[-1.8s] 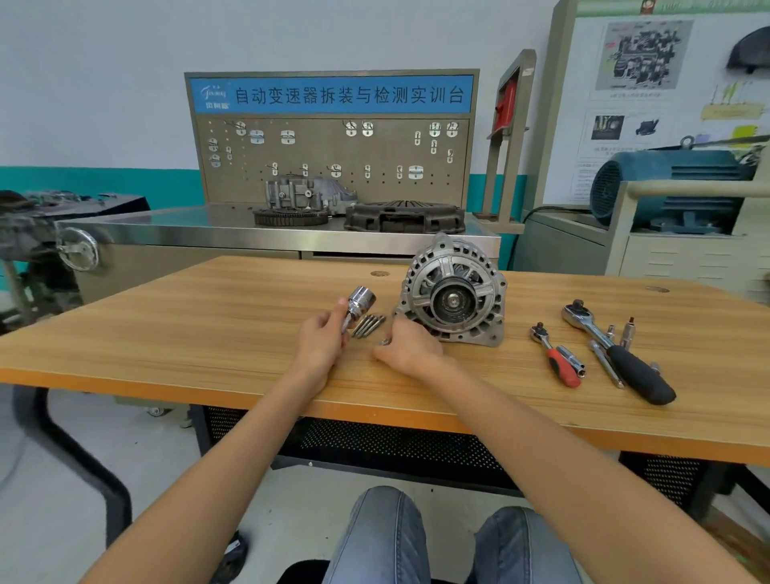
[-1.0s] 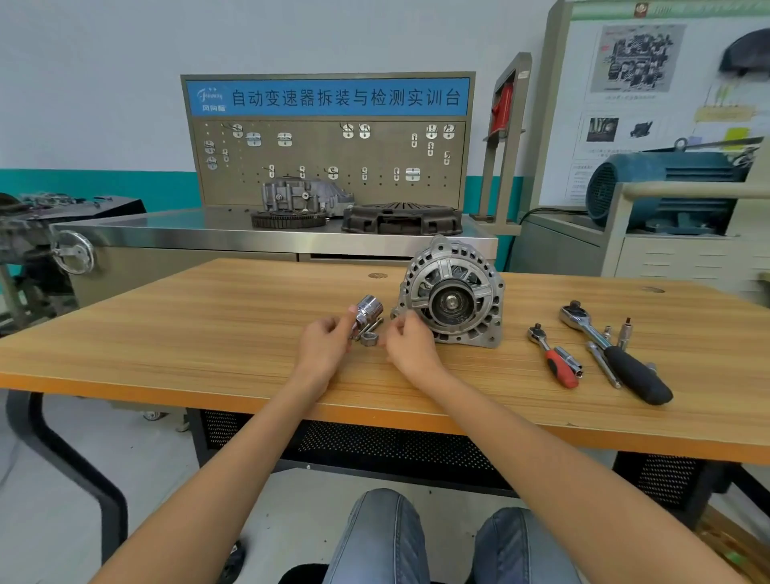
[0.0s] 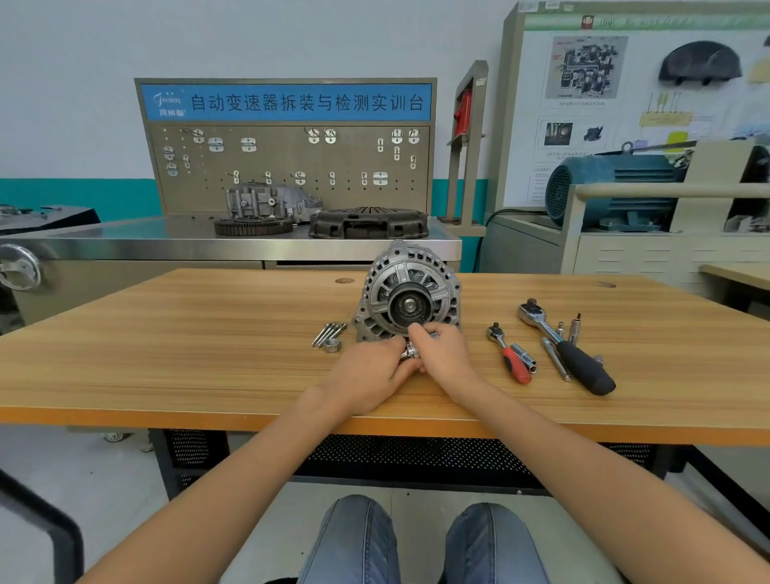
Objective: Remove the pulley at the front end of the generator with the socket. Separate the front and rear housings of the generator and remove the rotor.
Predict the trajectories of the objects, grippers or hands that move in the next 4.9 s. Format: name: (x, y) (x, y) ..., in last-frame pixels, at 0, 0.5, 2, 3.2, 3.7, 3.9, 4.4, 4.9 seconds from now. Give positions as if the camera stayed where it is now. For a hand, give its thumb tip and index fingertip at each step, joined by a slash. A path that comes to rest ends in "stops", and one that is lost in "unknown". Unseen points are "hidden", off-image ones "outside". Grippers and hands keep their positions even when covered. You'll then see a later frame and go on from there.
large chrome socket: (417, 348) (422, 346) (439, 346) (517, 321) (525, 314) (524, 317) (523, 327) (523, 327)
chrome extension bar: (407, 353) (410, 353) (407, 357) (514, 365) stops
black grooved pulley: (410, 306) (410, 306) (410, 306) (410, 306) (410, 306) (410, 306) (409, 306) (376, 305)
generator front housing with copper stator: (409, 296) (409, 296) (409, 296) (409, 296) (409, 296) (409, 296) (410, 297) (405, 311)
generator rear housing with rotor: (410, 282) (410, 282) (410, 282) (410, 282) (410, 282) (410, 282) (411, 280) (442, 294)
left hand: (423, 355)/(401, 358) (429, 353)/(404, 353) (415, 355)/(416, 344) (517, 374)/(523, 366) (501, 352)/(502, 332) (443, 311)/(417, 282) (431, 310)/(374, 275) (390, 287)/(367, 275)
right hand: (412, 330)/(418, 351) (420, 326)/(428, 346) (438, 320)/(437, 336) (509, 323)/(518, 313) (519, 315)/(527, 307) (483, 283)/(495, 277) (458, 270)/(439, 288) (431, 293)/(438, 313)

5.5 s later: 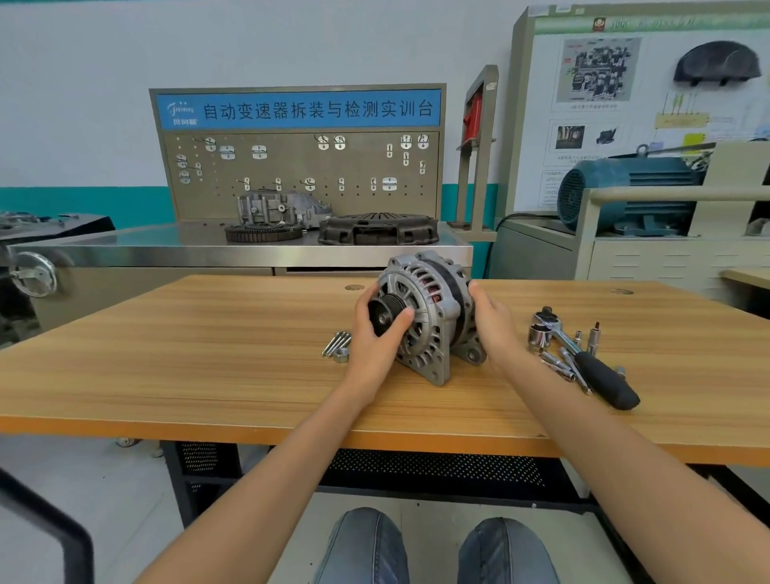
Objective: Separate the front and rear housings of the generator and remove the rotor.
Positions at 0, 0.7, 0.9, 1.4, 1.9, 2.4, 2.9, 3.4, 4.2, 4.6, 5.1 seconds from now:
generator rear housing with rotor: (455, 305) (464, 318) stops
left hand: (409, 308)/(380, 281) (377, 290)/(391, 298) (368, 296)/(371, 290) (372, 291)/(385, 303) (369, 286)/(385, 312) (362, 296)/(376, 311) (363, 295)/(382, 319) (374, 298)/(383, 328) (372, 299)/(381, 309) stops
right hand: (472, 282)/(455, 297) (487, 287)/(481, 307) (478, 296)/(455, 319) (478, 299)/(455, 320) (479, 301)/(459, 308) (482, 303)/(469, 303) (482, 305)/(470, 303) (481, 305)/(466, 306) (482, 304)/(470, 307) (483, 303)/(467, 307) (484, 304)/(464, 309)

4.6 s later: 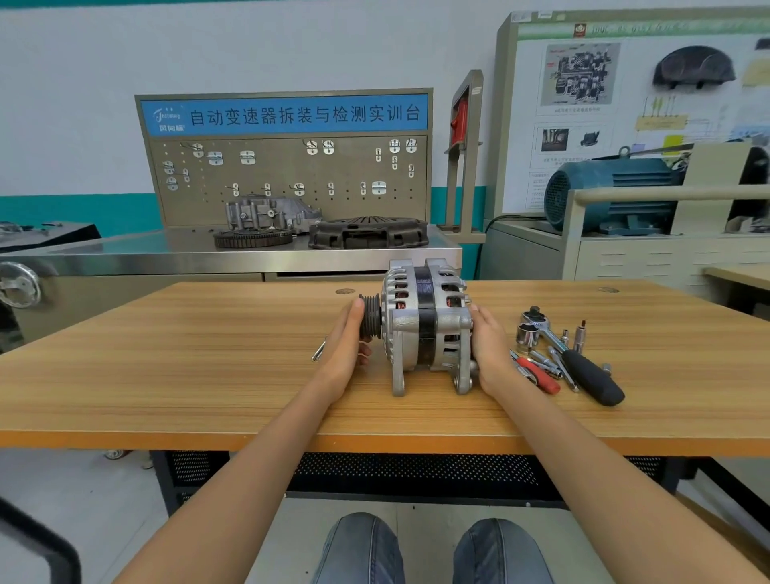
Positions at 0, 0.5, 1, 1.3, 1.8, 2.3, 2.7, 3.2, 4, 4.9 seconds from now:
left hand: (358, 297)/(370, 310) (358, 298)/(373, 312) (357, 300)/(370, 316) (357, 302)/(372, 310) (361, 303)/(370, 292) (365, 285)/(372, 320) (362, 284)/(374, 326) (359, 286)/(367, 332) (354, 294)/(367, 307) (370, 287)/(376, 296)

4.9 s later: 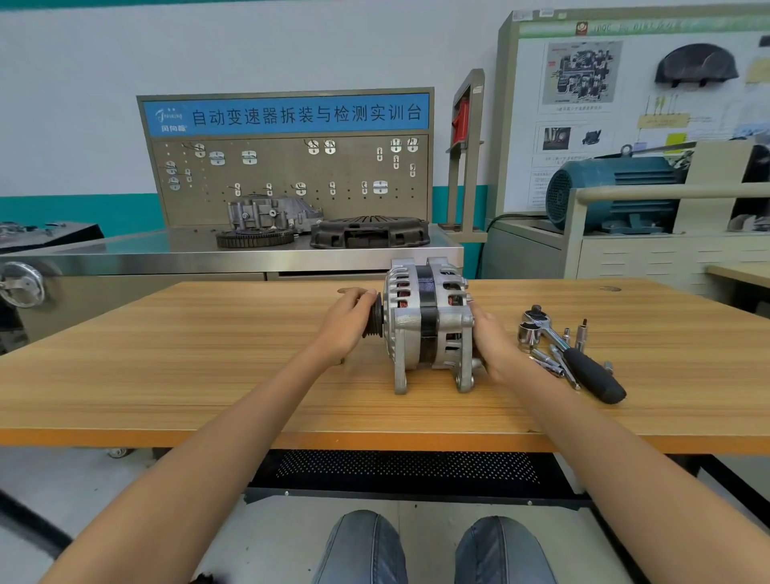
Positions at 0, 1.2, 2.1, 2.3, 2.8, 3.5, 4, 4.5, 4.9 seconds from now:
left hand: (372, 285)/(378, 295) (371, 287)/(380, 309) (370, 281)/(382, 328) (375, 280)/(379, 293) (372, 283)/(382, 299) (362, 281)/(380, 329) (362, 283)/(376, 312) (358, 282)/(367, 330) (368, 283)/(378, 306)

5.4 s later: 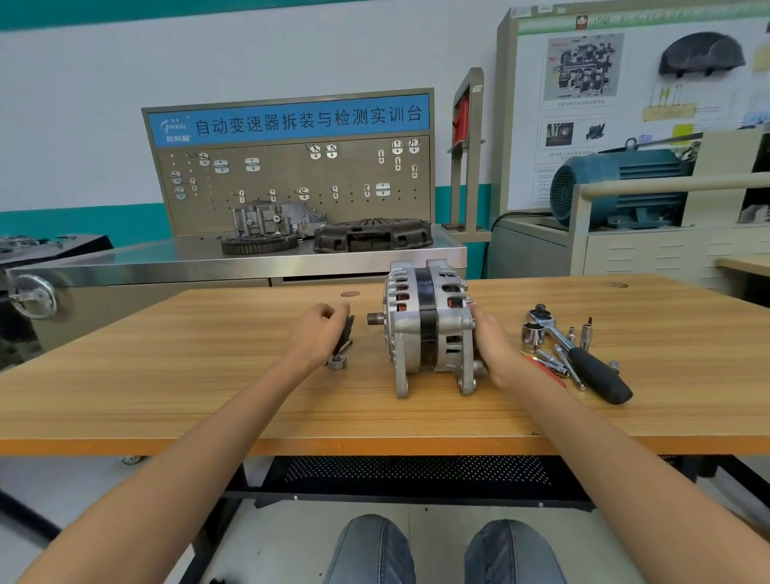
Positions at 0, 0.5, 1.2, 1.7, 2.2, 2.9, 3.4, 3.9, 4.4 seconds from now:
black grooved pulley: (342, 332) (333, 357) (328, 353) stops
generator front housing with copper stator: (410, 323) (411, 323) (409, 323) (394, 319) (397, 311) (415, 314) (424, 353) (426, 353) (422, 341)
generator rear housing with rotor: (454, 321) (454, 321) (452, 321) (438, 321) (429, 323) (418, 319) (423, 306) (427, 304) (420, 288)
left hand: (344, 299)/(341, 322) (355, 346)/(328, 335) (350, 313)/(322, 297) (410, 302)/(379, 309) (396, 293)/(359, 287) (376, 284)/(375, 291) (383, 266)/(404, 317) (371, 289)/(399, 296) (367, 277)/(395, 286)
right hand: (471, 302)/(447, 315) (471, 301)/(445, 315) (473, 304)/(445, 318) (473, 315)/(448, 330) (471, 294)/(482, 299) (442, 300)/(454, 292) (443, 267)/(453, 307) (490, 288)/(466, 298) (471, 267)/(450, 282)

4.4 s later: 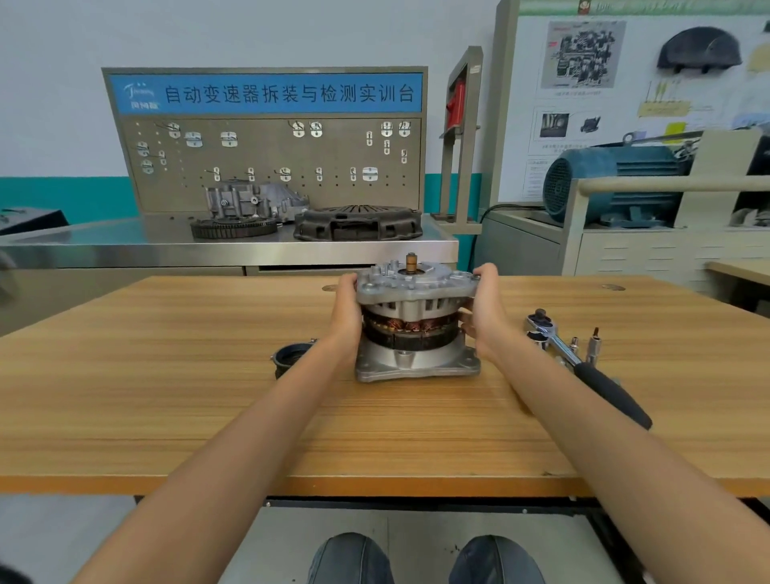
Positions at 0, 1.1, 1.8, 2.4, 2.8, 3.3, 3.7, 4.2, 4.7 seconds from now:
generator front housing with copper stator: (414, 350) (407, 361) (411, 368) (409, 363) (409, 363) (411, 368) (402, 374) stops
generator rear housing with rotor: (413, 290) (408, 296) (412, 292) (408, 297) (409, 297) (408, 298) (404, 296) (396, 255) (393, 234)
left hand: (352, 274)/(385, 286) (334, 276)/(374, 288) (321, 269)/(367, 284) (349, 304)/(330, 274) (390, 329)/(330, 252) (395, 325)/(367, 270) (395, 323)/(364, 268) (376, 249)/(351, 246) (369, 202)/(373, 238)
right hand: (472, 268)/(447, 284) (458, 271)/(434, 281) (470, 265)/(453, 277) (497, 275)/(495, 265) (427, 322)/(487, 264) (427, 322)/(464, 269) (429, 323)/(460, 266) (418, 218)/(443, 210) (434, 198)/(431, 200)

